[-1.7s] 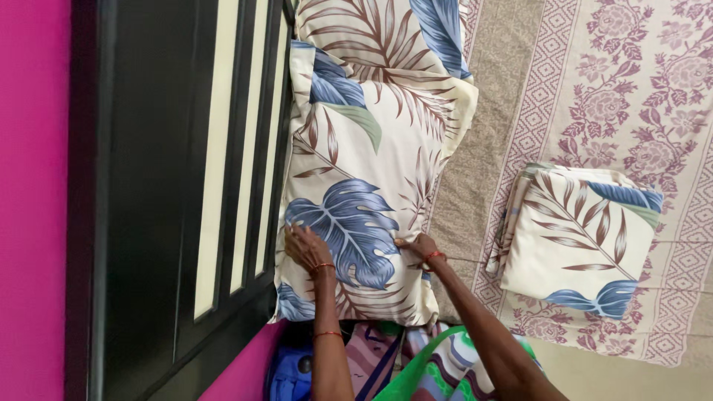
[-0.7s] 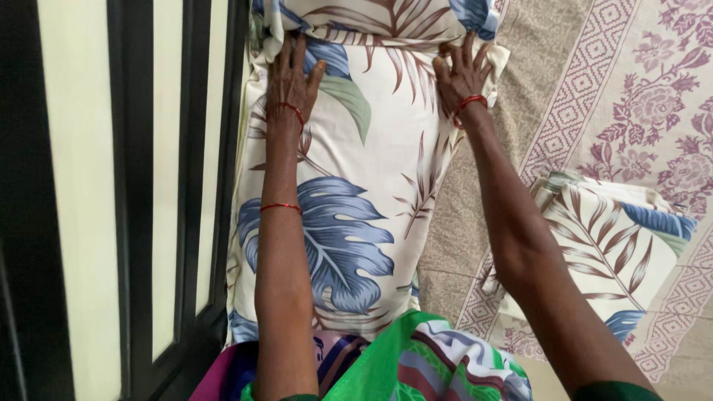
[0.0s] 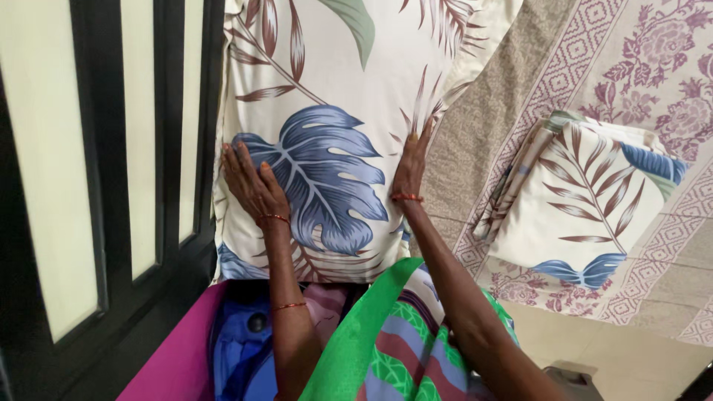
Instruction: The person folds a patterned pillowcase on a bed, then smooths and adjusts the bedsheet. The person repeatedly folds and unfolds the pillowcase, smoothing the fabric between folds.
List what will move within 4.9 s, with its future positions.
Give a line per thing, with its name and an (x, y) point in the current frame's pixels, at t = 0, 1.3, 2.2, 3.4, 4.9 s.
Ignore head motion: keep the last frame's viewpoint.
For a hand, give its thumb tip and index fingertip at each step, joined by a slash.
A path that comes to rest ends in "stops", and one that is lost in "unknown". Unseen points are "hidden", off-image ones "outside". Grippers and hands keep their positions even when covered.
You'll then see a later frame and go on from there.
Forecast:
folded leaf-print pillowcase: (582, 203) (582, 203) (582, 203) (582, 203) (632, 343)
leaf-print pillow: (329, 117) (479, 183) (477, 167) (632, 221) (526, 318)
left hand: (260, 162)/(238, 140) (513, 253)/(504, 248) (487, 272)/(487, 272) (510, 324)/(469, 271) outside/(532, 391)
right hand: (414, 136)/(430, 120) (494, 241)/(487, 238) (536, 171)/(526, 167) (558, 304)/(572, 268) outside/(649, 398)

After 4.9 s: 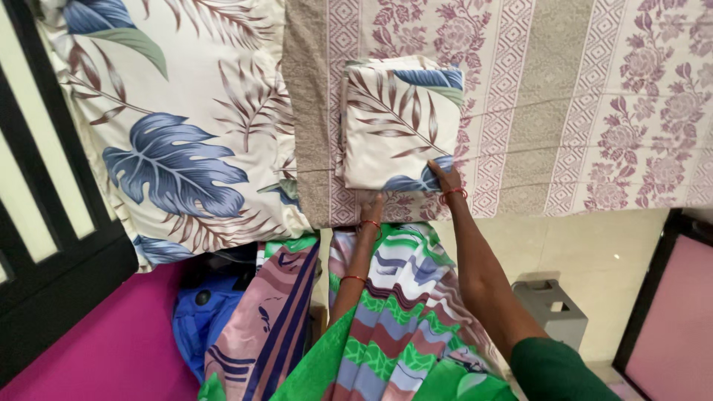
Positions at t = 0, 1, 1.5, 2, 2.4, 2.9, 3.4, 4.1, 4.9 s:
folded leaf-print pillowcase: (401, 125) (453, 130) (457, 123) (463, 125) (466, 129) (453, 115) (408, 119) (448, 173) (414, 141)
left hand: (382, 184)/(366, 190) (451, 186)/(438, 160) (480, 149)/(459, 131) (488, 160)/(460, 124) (461, 147)/(443, 128) (328, 162)/(304, 169) (468, 119)/(459, 107) (518, 253)/(523, 248) (383, 179)/(373, 185)
right hand: (429, 162)/(440, 169) (478, 157)/(478, 153) (469, 169)/(479, 141) (485, 172)/(478, 148) (501, 168)/(499, 156) (574, 161)/(570, 141) (434, 186)/(435, 182) (488, 131)/(479, 142) (484, 135)/(484, 135)

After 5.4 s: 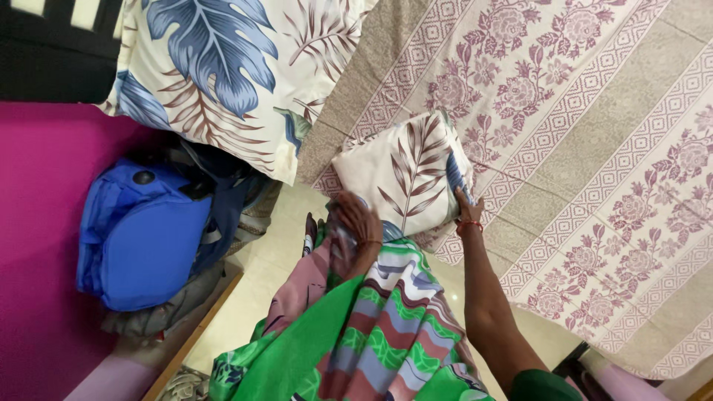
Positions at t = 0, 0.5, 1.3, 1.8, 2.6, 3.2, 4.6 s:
folded leaf-print pillowcase: (407, 176) (374, 157) (274, 0) outside outside outside outside
left hand: (377, 205)/(350, 191) (393, 190)/(386, 168) (276, 24)/outside (315, 82)/(287, 29) (321, 125)/(319, 80) (305, 142)/(312, 101) (418, 241)/(415, 232)
right hand: (458, 189)/(481, 197) (438, 156)/(431, 151) (390, 105)/(395, 95) (344, 64)/(356, 17) (302, 37)/outside (342, 111)/(361, 70) (463, 279)/(472, 270)

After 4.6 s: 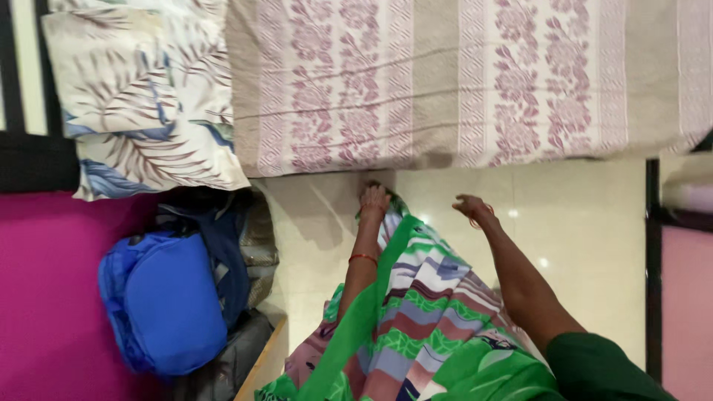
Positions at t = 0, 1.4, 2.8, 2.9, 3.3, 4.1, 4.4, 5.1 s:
pink floral striped bedsheet: (446, 78) (446, 78) (445, 70) (447, 65) (442, 65) (448, 64) (435, 49) (433, 44)
left hand: (391, 194)/(385, 189) (442, 181)/(436, 169) (426, 211)/(419, 202) (419, 203)/(410, 194) (373, 165)/(366, 151) (345, 146)/(326, 124) (340, 160)/(306, 132) (343, 157)/(308, 128)
right hand: (445, 204)/(451, 194) (492, 149)/(488, 137) (458, 175)/(455, 169) (447, 167)/(443, 161) (423, 159)/(417, 142) (394, 146)/(400, 117) (394, 137)/(399, 104) (397, 133)/(400, 102)

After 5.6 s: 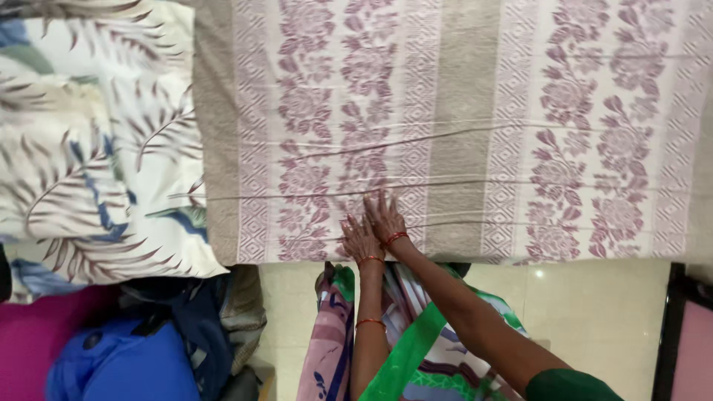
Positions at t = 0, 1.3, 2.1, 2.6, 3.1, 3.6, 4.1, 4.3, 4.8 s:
pink floral striped bedsheet: (457, 134) (544, 41) (604, 9) (566, 41) (504, 109) (541, 128) (534, 127) (514, 121) (514, 123)
left hand: (378, 242)/(362, 213) (631, 148)/(645, 109) (603, 134)/(635, 97) (602, 127)/(630, 83) (607, 171)/(640, 149) (579, 207)/(586, 182) (472, 183)/(480, 161) (439, 184)/(423, 166) (415, 159)/(398, 173)
right hand: (371, 218)/(368, 191) (680, 93)/outside outside outside (687, 172)/outside (696, 221)/(695, 225) (534, 204)/(541, 187) (496, 190)/(499, 166) (504, 205)/(509, 182)

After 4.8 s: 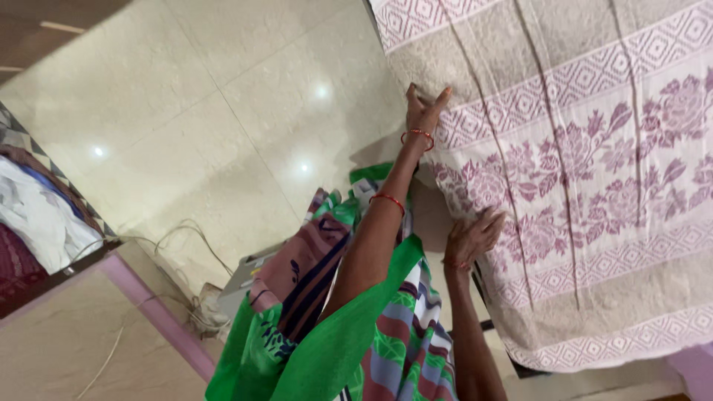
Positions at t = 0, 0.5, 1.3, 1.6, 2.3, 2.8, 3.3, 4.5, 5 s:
pink floral striped bedsheet: (568, 167) (513, 139) (491, 117) (498, 114) (531, 96) (587, 7) outside outside (535, 22)
left hand: (450, 93)/(411, 85) (396, 126)/(382, 125) (389, 117)/(380, 111) (400, 102)/(377, 41) (346, 35)/outside (356, 50)/outside (330, 17)/outside outside outside
right hand: (463, 218)/(495, 208) (422, 191)/(420, 182) (417, 175)/(416, 179) (410, 179)/(408, 174) (418, 149)/(453, 122) (422, 161)/(468, 131) (388, 6)/outside outside outside

